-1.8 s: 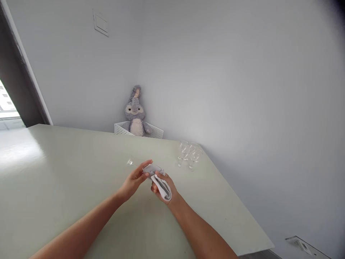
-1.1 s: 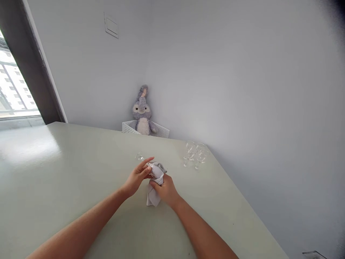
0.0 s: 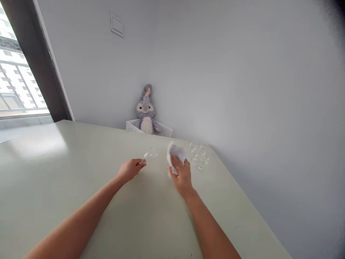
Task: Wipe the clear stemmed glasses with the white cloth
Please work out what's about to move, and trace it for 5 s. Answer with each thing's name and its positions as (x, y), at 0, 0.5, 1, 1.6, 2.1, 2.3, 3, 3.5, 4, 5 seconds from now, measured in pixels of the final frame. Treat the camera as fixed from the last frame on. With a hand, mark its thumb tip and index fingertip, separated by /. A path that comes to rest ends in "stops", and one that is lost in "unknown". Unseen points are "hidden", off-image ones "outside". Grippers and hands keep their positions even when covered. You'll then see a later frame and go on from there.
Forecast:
white cloth: (176, 154) (173, 177) (165, 182) (159, 189) (160, 190) (173, 171) (170, 196) (170, 196) (174, 176) (151, 188)
clear stemmed glass: (149, 156) (165, 173) (160, 168) (137, 153) (128, 150) (124, 149) (110, 143) stops
clear stemmed glass: (191, 156) (191, 156) (191, 156) (191, 156) (191, 156) (191, 156) (191, 154) (143, 156) (147, 158) (149, 166)
left hand: (146, 164)/(143, 170) (160, 178)/(158, 179) (158, 175)/(157, 180) (138, 159)/(138, 157) unknown
right hand: (170, 168)/(169, 156) (180, 161)/(170, 163) (173, 166)/(157, 171) (159, 172)/(160, 182) (157, 173)/(159, 182) (168, 168)/(170, 173) (185, 161)/(183, 158) (153, 170)/(151, 169) (176, 164)/(174, 172) (158, 179)/(154, 177)

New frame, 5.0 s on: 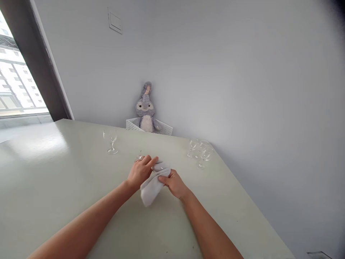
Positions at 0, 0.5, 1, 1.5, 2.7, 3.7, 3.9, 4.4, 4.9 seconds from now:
white cloth: (154, 185) (163, 172) (165, 182) (180, 159) (153, 181) (159, 179) (159, 179) (194, 182) (209, 190)
clear stemmed glass: (151, 163) (159, 164) (160, 172) (156, 157) (167, 161) (111, 145) (106, 144) (103, 147) (104, 148)
left hand: (148, 168)/(157, 161) (153, 173)/(161, 165) (157, 175)/(157, 173) (152, 163)/(152, 170) unknown
right hand: (160, 176)/(156, 174) (169, 165)/(164, 168) (166, 183)/(162, 178) (180, 164)/(177, 159) (161, 170)/(157, 167) (164, 174)/(162, 171) (164, 174)/(163, 171) (195, 179)/(191, 176) (209, 162)/(211, 159)

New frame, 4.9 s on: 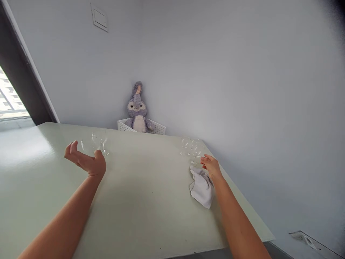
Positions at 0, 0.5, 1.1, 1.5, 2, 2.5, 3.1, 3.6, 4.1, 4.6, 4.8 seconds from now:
white cloth: (202, 186) (202, 186) (167, 177) (180, 173) (151, 187) (165, 187) (167, 185) (172, 184) (172, 181) (167, 179) (165, 180)
clear stemmed glass: (198, 153) (174, 160) (134, 155) (145, 161) (143, 167) (153, 167) (158, 177) (164, 179) (163, 175) (157, 174) (156, 173)
left hand: (98, 152)/(81, 142) (148, 166)/(149, 157) (143, 159)/(139, 155) (148, 167)/(142, 152) (145, 172)/(153, 159) (150, 169)/(156, 163) (158, 180)/(158, 184) (160, 180)/(161, 188) (159, 179)/(160, 180) (155, 175)/(158, 169) (155, 174)/(155, 171)
right hand: (201, 159)/(203, 156) (171, 162)/(171, 160) (169, 183)/(168, 176) (187, 166)/(181, 167) (148, 180)/(147, 177) (166, 166)/(161, 171) (168, 177)/(164, 184) (172, 187)/(169, 187) (171, 178)/(170, 180) (168, 168)/(166, 173) (165, 174)/(162, 173)

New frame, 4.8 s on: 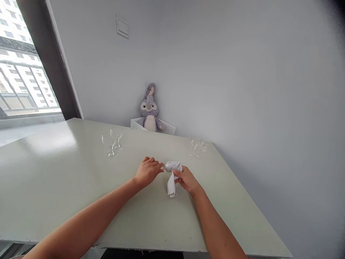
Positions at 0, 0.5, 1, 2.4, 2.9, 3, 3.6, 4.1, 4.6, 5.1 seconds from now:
white cloth: (172, 177) (178, 177) (165, 161) (160, 174) (176, 159) (181, 155) (201, 192) (201, 192) (201, 192) (193, 187)
clear stemmed glass: (166, 167) (167, 174) (161, 166) (157, 160) (146, 155) (131, 155) (103, 154) stops
clear stemmed glass: (193, 147) (193, 147) (193, 147) (193, 147) (193, 147) (193, 147) (193, 147) (194, 147) (170, 156) (158, 160)
left hand: (163, 170)/(164, 167) (164, 174)/(158, 182) (162, 171)/(160, 177) (158, 158)/(157, 155) (151, 152)/(145, 144) (141, 151)/(132, 142) (111, 152)/(99, 145) (94, 165)/(78, 157) (175, 167)/(169, 151) (157, 163)/(159, 153)
right hand: (173, 171)/(170, 169) (181, 176)/(178, 181) (168, 171)/(165, 161) (160, 166)/(161, 170) (181, 156)/(180, 156) (188, 156)/(187, 154) (206, 167)/(202, 164) (190, 142)/(193, 138) (169, 157)/(172, 145) (186, 168)/(189, 173)

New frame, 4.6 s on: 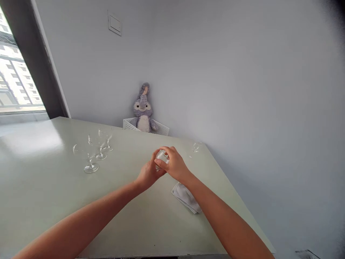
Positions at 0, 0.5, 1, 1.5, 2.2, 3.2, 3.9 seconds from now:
white cloth: (187, 198) (183, 189) (153, 176) (161, 183) (165, 187) (159, 165) (155, 177)
clear stemmed glass: (161, 158) (149, 162) (148, 166) (156, 168) (155, 176) (156, 170) (158, 164)
left hand: (166, 169)/(161, 153) (148, 166)/(151, 155) (148, 171)/(153, 159) (155, 170)/(163, 162) (155, 174)/(153, 184) (155, 177)/(149, 182) (154, 168)/(157, 164)
right hand: (160, 159)/(163, 147) (178, 170)/(180, 175) (151, 176)/(153, 173) (162, 168)/(160, 167) (164, 183)/(164, 183) (161, 174)/(157, 166) (153, 177)/(149, 169)

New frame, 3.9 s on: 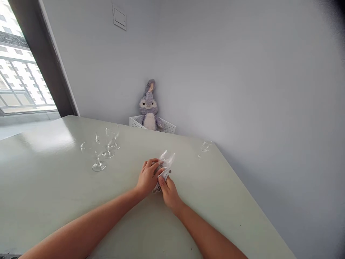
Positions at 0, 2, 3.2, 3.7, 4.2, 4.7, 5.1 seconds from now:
white cloth: (163, 178) (213, 183) (214, 178) (178, 177) (158, 185) (163, 204) (168, 197)
clear stemmed glass: (166, 163) (123, 140) stops
clear stemmed glass: (203, 150) (203, 150) (156, 161) (157, 166) (157, 176) (157, 192) (164, 187)
left hand: (162, 168)/(164, 164) (129, 145)/(124, 140) (158, 170)/(155, 161) (155, 174)/(152, 158) (157, 180)/(162, 168) unknown
right hand: (160, 177)/(156, 169) (216, 169)/(214, 165) (204, 182)/(205, 181) (187, 164)/(182, 166) (158, 184)/(157, 187) (167, 202)/(166, 210) (171, 195)/(167, 204)

